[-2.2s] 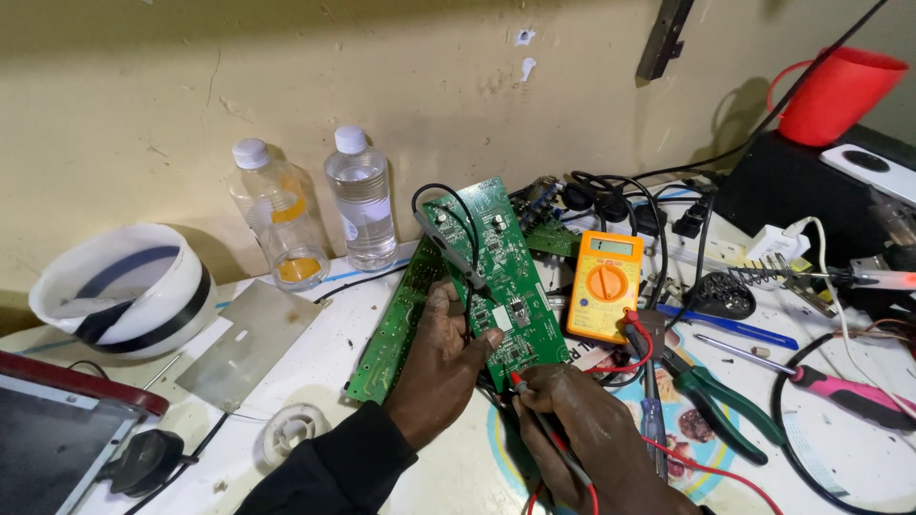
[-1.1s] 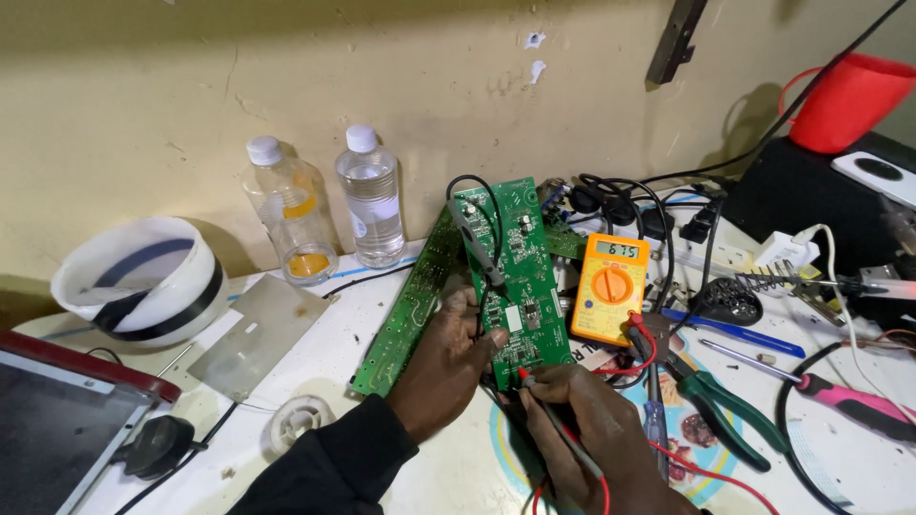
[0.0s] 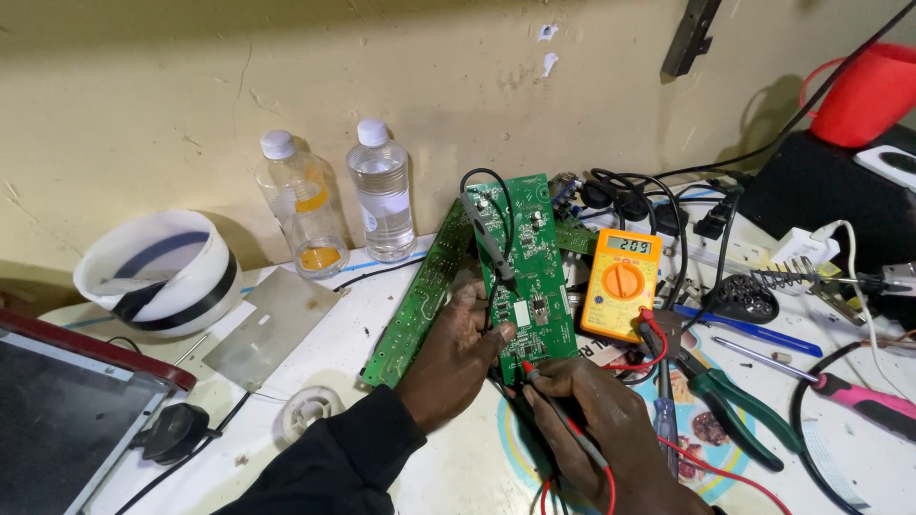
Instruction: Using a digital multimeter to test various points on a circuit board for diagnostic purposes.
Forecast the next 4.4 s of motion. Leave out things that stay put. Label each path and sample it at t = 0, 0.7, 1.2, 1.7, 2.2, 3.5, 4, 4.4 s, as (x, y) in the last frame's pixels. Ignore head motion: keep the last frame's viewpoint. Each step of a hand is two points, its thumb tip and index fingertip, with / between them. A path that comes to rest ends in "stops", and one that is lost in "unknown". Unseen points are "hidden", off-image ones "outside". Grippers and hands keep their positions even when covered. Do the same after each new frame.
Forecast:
red and grey multimeter probe: (567, 419) (565, 418) (627, 391) (593, 407) (591, 406) (588, 407) (578, 415) (577, 415)
black and grey multimeter probe: (488, 242) (488, 240) (464, 235) (474, 237) stops
left hand: (509, 324)/(486, 275) (509, 321)/(493, 276) (499, 303)/(481, 259) (512, 328)/(475, 265) stops
right hand: (530, 397)/(537, 398) (531, 396)/(536, 391) (579, 363)/(587, 361) (551, 380)/(552, 374) (551, 380)/(553, 376) (550, 383)/(553, 380) (540, 390)/(539, 384) (538, 391)/(536, 383)

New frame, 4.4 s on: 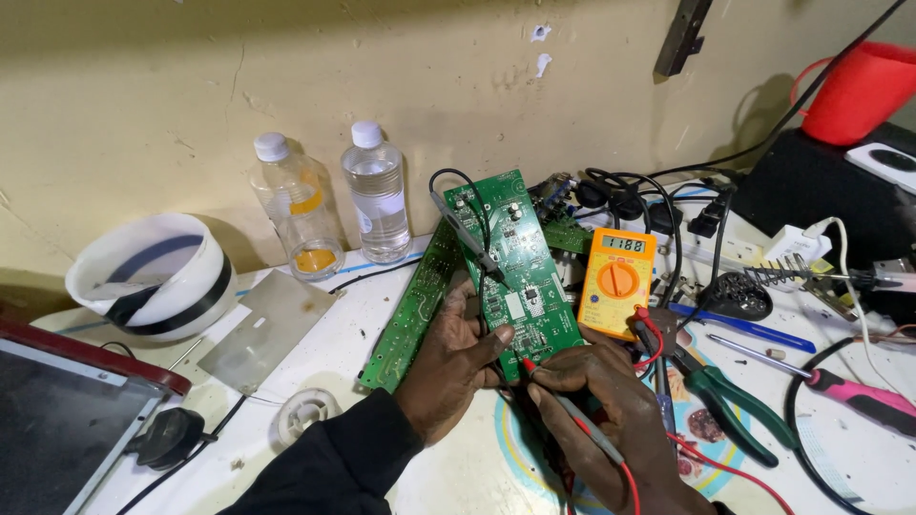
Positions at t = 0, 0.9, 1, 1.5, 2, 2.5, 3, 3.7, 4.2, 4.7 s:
wide green circuit board: (512, 275) (525, 273) (525, 274) (533, 276) (533, 277) (529, 278) (530, 279) (526, 291) (534, 299) (534, 298)
red and grey multimeter probe: (574, 413) (596, 407) (596, 408) (597, 398) (593, 400) (586, 407) (585, 408) (594, 413) stops
black and grey multimeter probe: (469, 240) (484, 235) (484, 236) (496, 233) (496, 235) (491, 236) (491, 236) (485, 244) (501, 249) (501, 247)
left hand: (509, 328)/(472, 268) (515, 332)/(492, 283) (514, 332)/(495, 281) (512, 328)/(493, 284) (512, 329)/(489, 287) (508, 328)/(487, 285) (515, 348)/(502, 286) (532, 356)/(512, 294) (532, 364)/(504, 301) (532, 366)/(504, 302)
right hand: (535, 391)/(532, 382) (548, 380)/(561, 386) (546, 382)/(558, 383) (547, 375)/(559, 374) (547, 380)/(555, 378) (547, 387)/(549, 381) (545, 385)/(548, 381) (553, 378)/(564, 372) (552, 379)/(562, 381) (552, 379)/(560, 380)

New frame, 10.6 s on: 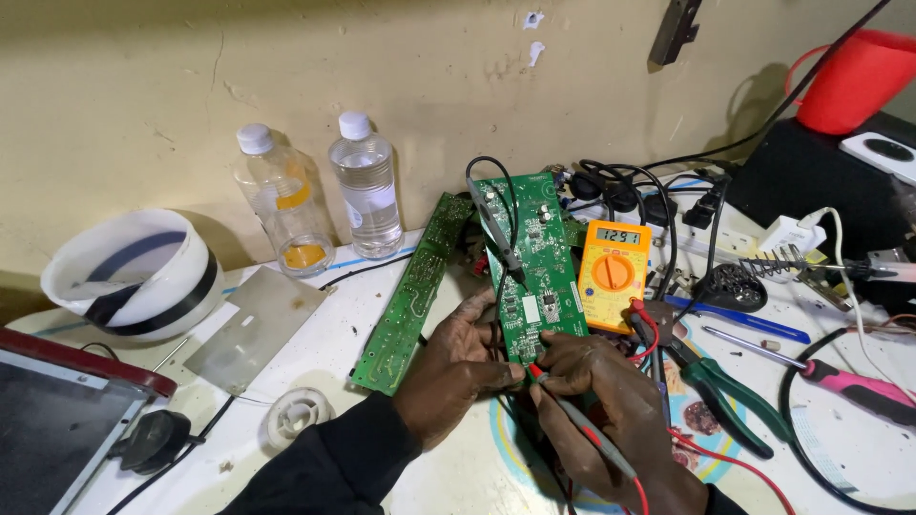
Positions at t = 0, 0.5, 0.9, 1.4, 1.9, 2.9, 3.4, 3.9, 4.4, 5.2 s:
wide green circuit board: (530, 278) (529, 278) (528, 279) (527, 275) (512, 271) (480, 276) (480, 277) (481, 276) stops
red and grey multimeter probe: (581, 423) (580, 425) (578, 426) (576, 422) (570, 425) (566, 433) (563, 431) (560, 432) (579, 416) (574, 414)
black and grey multimeter probe: (495, 233) (496, 234) (496, 235) (492, 232) (466, 240) (434, 260) (434, 261) (434, 262) stops
left hand: (524, 365)/(509, 286) (524, 364)/(510, 282) (524, 367)/(512, 286) (519, 357)/(503, 285) (508, 320)/(489, 296) (508, 324)/(487, 291) (509, 323)/(491, 293) (509, 321)/(492, 298) (509, 327)/(459, 289) (507, 328)/(468, 285)

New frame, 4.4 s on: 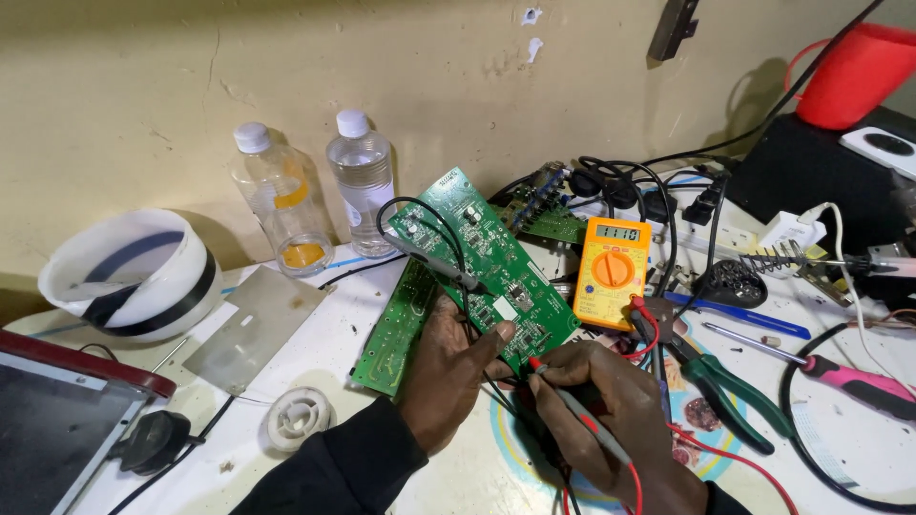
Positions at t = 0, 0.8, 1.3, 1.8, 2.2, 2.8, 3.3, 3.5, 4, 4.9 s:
red and grey multimeter probe: (580, 413) (574, 412) (575, 412) (577, 413) (576, 414) (570, 419) (568, 419) (569, 419) (559, 438) (572, 406)
right hand: (537, 381)/(553, 388) (533, 381)/(553, 393) (533, 385)/(545, 387) (534, 381)/(552, 390) (532, 380)/(553, 393) (531, 383)/(554, 396) (529, 383)/(547, 393) (530, 385)/(544, 390) (533, 423)/(521, 403) (548, 380)/(532, 367)

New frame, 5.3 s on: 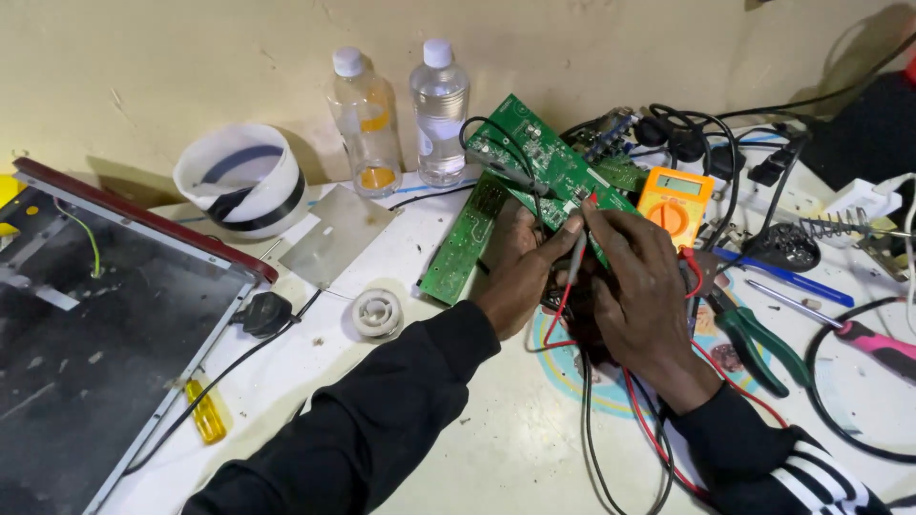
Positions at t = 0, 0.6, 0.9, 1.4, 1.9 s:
red and grey multimeter probe: (580, 245) (591, 219) stops
left hand: (575, 223)/(530, 198) (583, 237)/(536, 201) (587, 235)/(552, 223) (582, 235)/(551, 201) (577, 234)/(539, 207)

